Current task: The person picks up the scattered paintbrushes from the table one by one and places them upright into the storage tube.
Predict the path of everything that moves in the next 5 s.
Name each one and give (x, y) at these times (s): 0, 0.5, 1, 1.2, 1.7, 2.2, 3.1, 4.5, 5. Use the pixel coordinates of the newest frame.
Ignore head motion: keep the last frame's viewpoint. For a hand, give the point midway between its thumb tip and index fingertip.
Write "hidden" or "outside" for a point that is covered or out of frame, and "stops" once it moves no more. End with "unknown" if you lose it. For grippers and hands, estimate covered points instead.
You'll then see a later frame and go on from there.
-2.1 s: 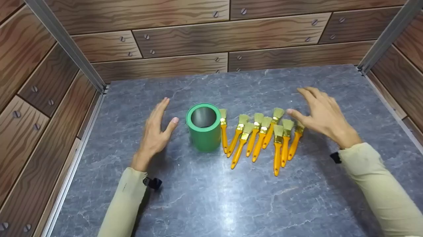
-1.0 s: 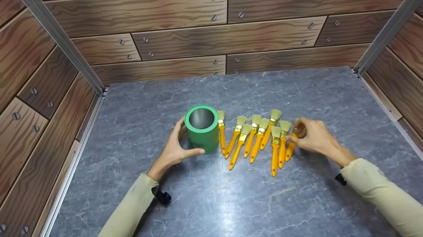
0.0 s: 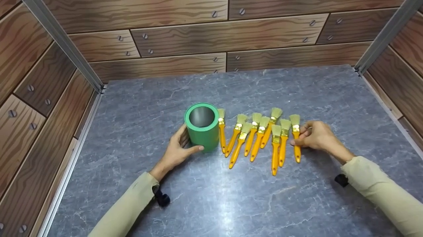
orange-handled paintbrush: (296, 139) (297, 136) (288, 113) (276, 106) (255, 97) (237, 93) (208, 94) (201, 123) (201, 123)
right hand: (299, 141) (299, 139) (291, 119) (280, 111) (260, 103) (243, 102) (214, 102) (234, 114) (252, 122)

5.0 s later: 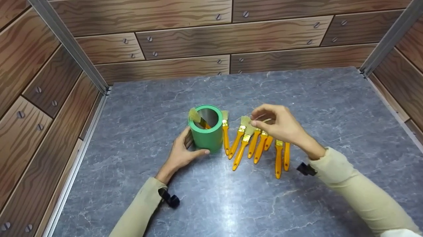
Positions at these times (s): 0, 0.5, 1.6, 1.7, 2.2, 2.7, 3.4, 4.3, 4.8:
orange-handled paintbrush: (288, 147) (288, 147) (289, 147) (290, 147) (290, 147) (293, 143) (284, 119) (249, 97) (232, 92)
right hand: (255, 124) (276, 135) (292, 152) (292, 152) (294, 153) (297, 149) (287, 129) (254, 111) (236, 105)

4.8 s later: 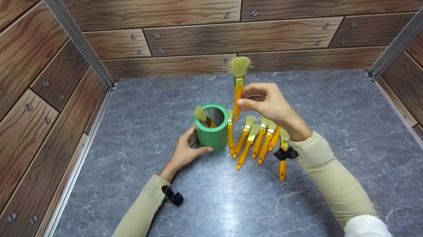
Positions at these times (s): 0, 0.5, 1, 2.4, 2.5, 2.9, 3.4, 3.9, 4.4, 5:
orange-handled paintbrush: (239, 91) (222, 91) (211, 112) (209, 121) stops
right hand: (243, 104) (227, 104) (221, 105) (254, 121) (258, 123) (273, 134) (284, 149) (287, 160) (289, 161) (292, 161)

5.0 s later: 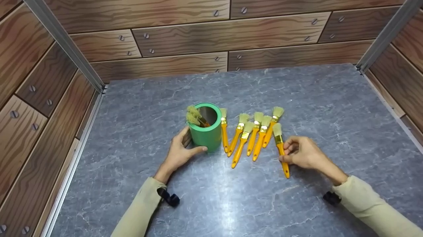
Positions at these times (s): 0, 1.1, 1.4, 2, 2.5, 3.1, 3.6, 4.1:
orange-handled paintbrush: (282, 151) (265, 119) (259, 112) (236, 98) (220, 88) (205, 88) (206, 115) (206, 115)
right hand: (286, 157) (269, 131) (263, 123) (242, 109) (226, 99) (213, 99) (211, 101) (223, 104)

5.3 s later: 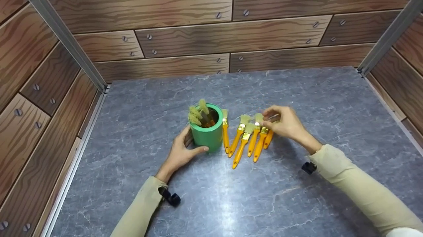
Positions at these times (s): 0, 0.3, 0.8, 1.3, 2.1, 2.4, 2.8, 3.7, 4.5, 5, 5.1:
orange-handled paintbrush: (272, 132) (272, 132) (272, 128) (272, 128) (276, 129) (276, 128) (277, 128) (281, 111) (262, 100) (247, 95) (244, 95)
right hand: (267, 123) (271, 131) (274, 134) (273, 134) (282, 134) (282, 135) (282, 134) (285, 119) (267, 112) (252, 107) (250, 106)

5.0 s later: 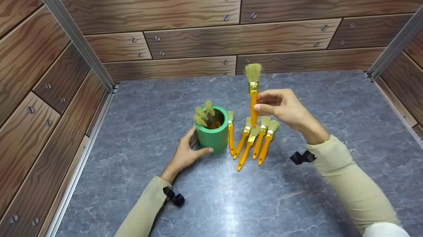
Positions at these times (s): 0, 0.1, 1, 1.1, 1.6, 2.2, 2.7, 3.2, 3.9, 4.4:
orange-handled paintbrush: (254, 97) (251, 97) (223, 97) (220, 98) (214, 102) (210, 123) stops
right hand: (259, 109) (256, 109) (229, 108) (227, 108) (220, 111) (221, 115) (235, 118) (252, 126) (265, 146) (270, 151)

